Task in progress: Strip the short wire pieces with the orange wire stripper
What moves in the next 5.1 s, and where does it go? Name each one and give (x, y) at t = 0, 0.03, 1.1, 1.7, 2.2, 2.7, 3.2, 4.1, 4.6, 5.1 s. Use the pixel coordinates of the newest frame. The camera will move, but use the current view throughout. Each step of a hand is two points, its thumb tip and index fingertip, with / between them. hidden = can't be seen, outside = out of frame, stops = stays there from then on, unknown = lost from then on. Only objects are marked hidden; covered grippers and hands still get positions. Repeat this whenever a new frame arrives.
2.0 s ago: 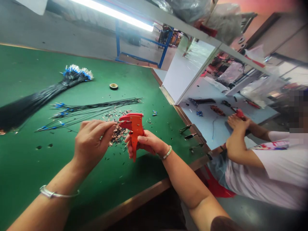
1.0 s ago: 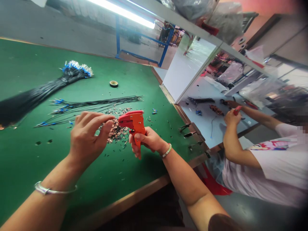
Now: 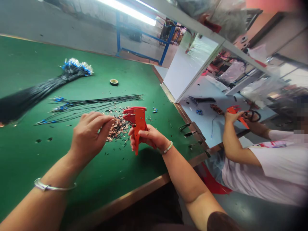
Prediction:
orange wire stripper: (139, 123) (139, 123) (139, 125) (138, 123) (146, 118) (125, 157) (129, 154) stops
thin black wire with blue tip: (100, 130) (100, 130) hidden hidden hidden hidden (130, 128) (132, 128) (129, 129) (136, 129)
left hand: (113, 122)/(115, 122) (113, 122)/(115, 122) (114, 124)/(117, 123) (114, 125)/(117, 124) (106, 119)/(108, 118) (110, 123)/(112, 119) (124, 132)/(126, 131) (125, 133)/(127, 134) (125, 134)/(126, 135) (129, 135)/(136, 130)
right hand: (139, 133)/(130, 134) (138, 134)/(130, 135) (136, 134)/(132, 141) (134, 134)/(140, 142) (145, 127)/(135, 130) (126, 152)/(127, 140) (132, 128)/(131, 131) (135, 124)/(136, 129) (132, 125)/(136, 136) (135, 124)/(138, 135)

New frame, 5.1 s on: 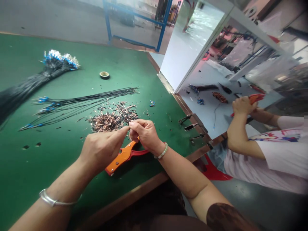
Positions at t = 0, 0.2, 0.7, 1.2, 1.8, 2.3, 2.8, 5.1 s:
orange wire stripper: (126, 153) (126, 153) (126, 153) (126, 153) (126, 153) (126, 153) (126, 153) (129, 113)
thin black wire with blue tip: (129, 128) (129, 128) (129, 128) (126, 129) (77, 148) (80, 143) (84, 144) hidden
left hand: (122, 135)/(130, 129) (122, 134)/(129, 130) (122, 135)/(126, 131) (120, 135)/(123, 132) (120, 135)/(121, 138) (119, 137)/(122, 138) (121, 139)/(126, 135) unknown
right hand: (128, 122)/(132, 134) (129, 122)/(133, 134) (131, 118)/(136, 131) (129, 129)/(127, 134) (129, 134)/(128, 138) (129, 133)/(129, 139) (131, 132)/(131, 138) (116, 130)/(118, 121)

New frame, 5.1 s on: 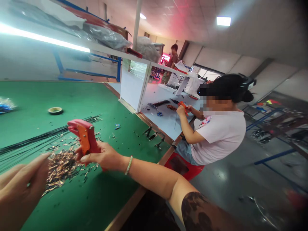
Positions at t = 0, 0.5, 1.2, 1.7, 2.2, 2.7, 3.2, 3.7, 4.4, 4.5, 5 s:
orange wire stripper: (89, 141) (90, 145) (90, 143) (79, 157) (80, 161) (82, 160) (80, 161) (78, 161) (86, 157) (88, 154) (86, 153)
thin black wire with blue tip: hidden hidden outside outside outside outside outside outside (7, 184) (4, 183) (26, 178)
right hand: (75, 164)/(77, 153) (80, 169)/(83, 160) (89, 163)/(81, 156) (79, 182)/(71, 175) (78, 188)/(79, 179) (74, 184)/(81, 180) (71, 183)/(86, 182) (72, 179)/(87, 177) (86, 179)/(71, 176) (88, 174)/(72, 174) (85, 168)/(75, 173)

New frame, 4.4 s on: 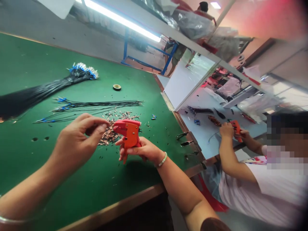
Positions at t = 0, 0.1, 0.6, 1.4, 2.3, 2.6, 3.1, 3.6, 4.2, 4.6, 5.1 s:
orange wire stripper: (132, 135) (134, 133) (132, 132) (133, 132) (134, 133) (134, 132) (138, 128) (135, 133) (136, 131) stops
thin black wire with blue tip: (90, 131) (89, 129) (97, 131) (97, 132) (98, 134) (96, 132) (94, 133) (98, 135) (97, 133) (96, 135) (96, 135)
left hand: (107, 126)/(109, 127) (108, 122)/(110, 124) (111, 125)/(115, 125) (110, 125)/(113, 124) (113, 127)/(116, 125) (110, 127)/(113, 126) (109, 125)/(111, 126) (112, 128)/(113, 129) (110, 127)/(115, 125) (111, 127)/(112, 130) (112, 128)/(113, 129)
right hand: (127, 153)/(117, 144) (129, 150)/(118, 143) (128, 144)/(119, 142) (130, 142)/(121, 142) (128, 143)/(123, 148) (127, 142)/(126, 147) (137, 135)/(127, 141) (134, 143)/(123, 147) (133, 139)/(125, 143) (133, 138)/(125, 140) (140, 138)/(125, 142)

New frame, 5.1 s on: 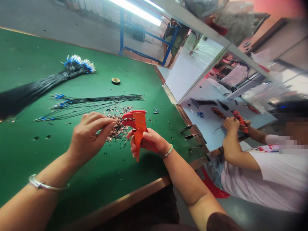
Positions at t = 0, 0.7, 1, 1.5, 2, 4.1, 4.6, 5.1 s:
orange wire stripper: (140, 126) (139, 127) (139, 126) (138, 126) (142, 129) (123, 166) stops
thin black wire with blue tip: (98, 132) (102, 133) (101, 132) (117, 122) (64, 119) (106, 113) (76, 98) (105, 113)
left hand: (115, 124)/(116, 125) (116, 125)/(118, 126) (115, 125)/(117, 126) (115, 125)/(116, 127) (109, 122)/(109, 122) (115, 122)/(109, 131) (90, 113)/(83, 120) (114, 120)/(112, 129)
right hand: (144, 133)/(128, 137) (141, 135)/(128, 138) (139, 135)/(129, 140) (134, 136)/(127, 139) (141, 144)/(131, 135) (123, 145)/(130, 150) (130, 139)/(131, 145) (127, 137)/(126, 137)

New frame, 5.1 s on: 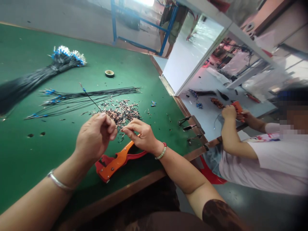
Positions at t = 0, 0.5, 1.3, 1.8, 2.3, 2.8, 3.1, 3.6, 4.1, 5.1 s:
orange wire stripper: (121, 158) (121, 158) (121, 158) (121, 159) (136, 112) (130, 119) (129, 119) (128, 119) (129, 119) (133, 112)
thin black wire with blue tip: (97, 106) (77, 106) (70, 139) (59, 144) (103, 111) (69, 148) (70, 149) (71, 150) (73, 149) (65, 148)
left hand: (108, 114)/(107, 123) (83, 104)/(88, 108) (113, 124)/(118, 120) (98, 115)/(98, 110) (102, 115)/(103, 113) (115, 122)/(116, 121) (120, 126)/(120, 127) (119, 125)/(120, 130) (119, 126)/(120, 131) (110, 119)/(114, 117)
right hand: (123, 130)/(123, 131) (131, 121)/(132, 126) (137, 116)/(136, 121) (131, 162)/(129, 147) (135, 125)/(128, 120) (126, 137)/(121, 127) (126, 138)/(123, 130) (125, 137)/(123, 130) (125, 135)/(126, 133) (135, 124)/(129, 121)

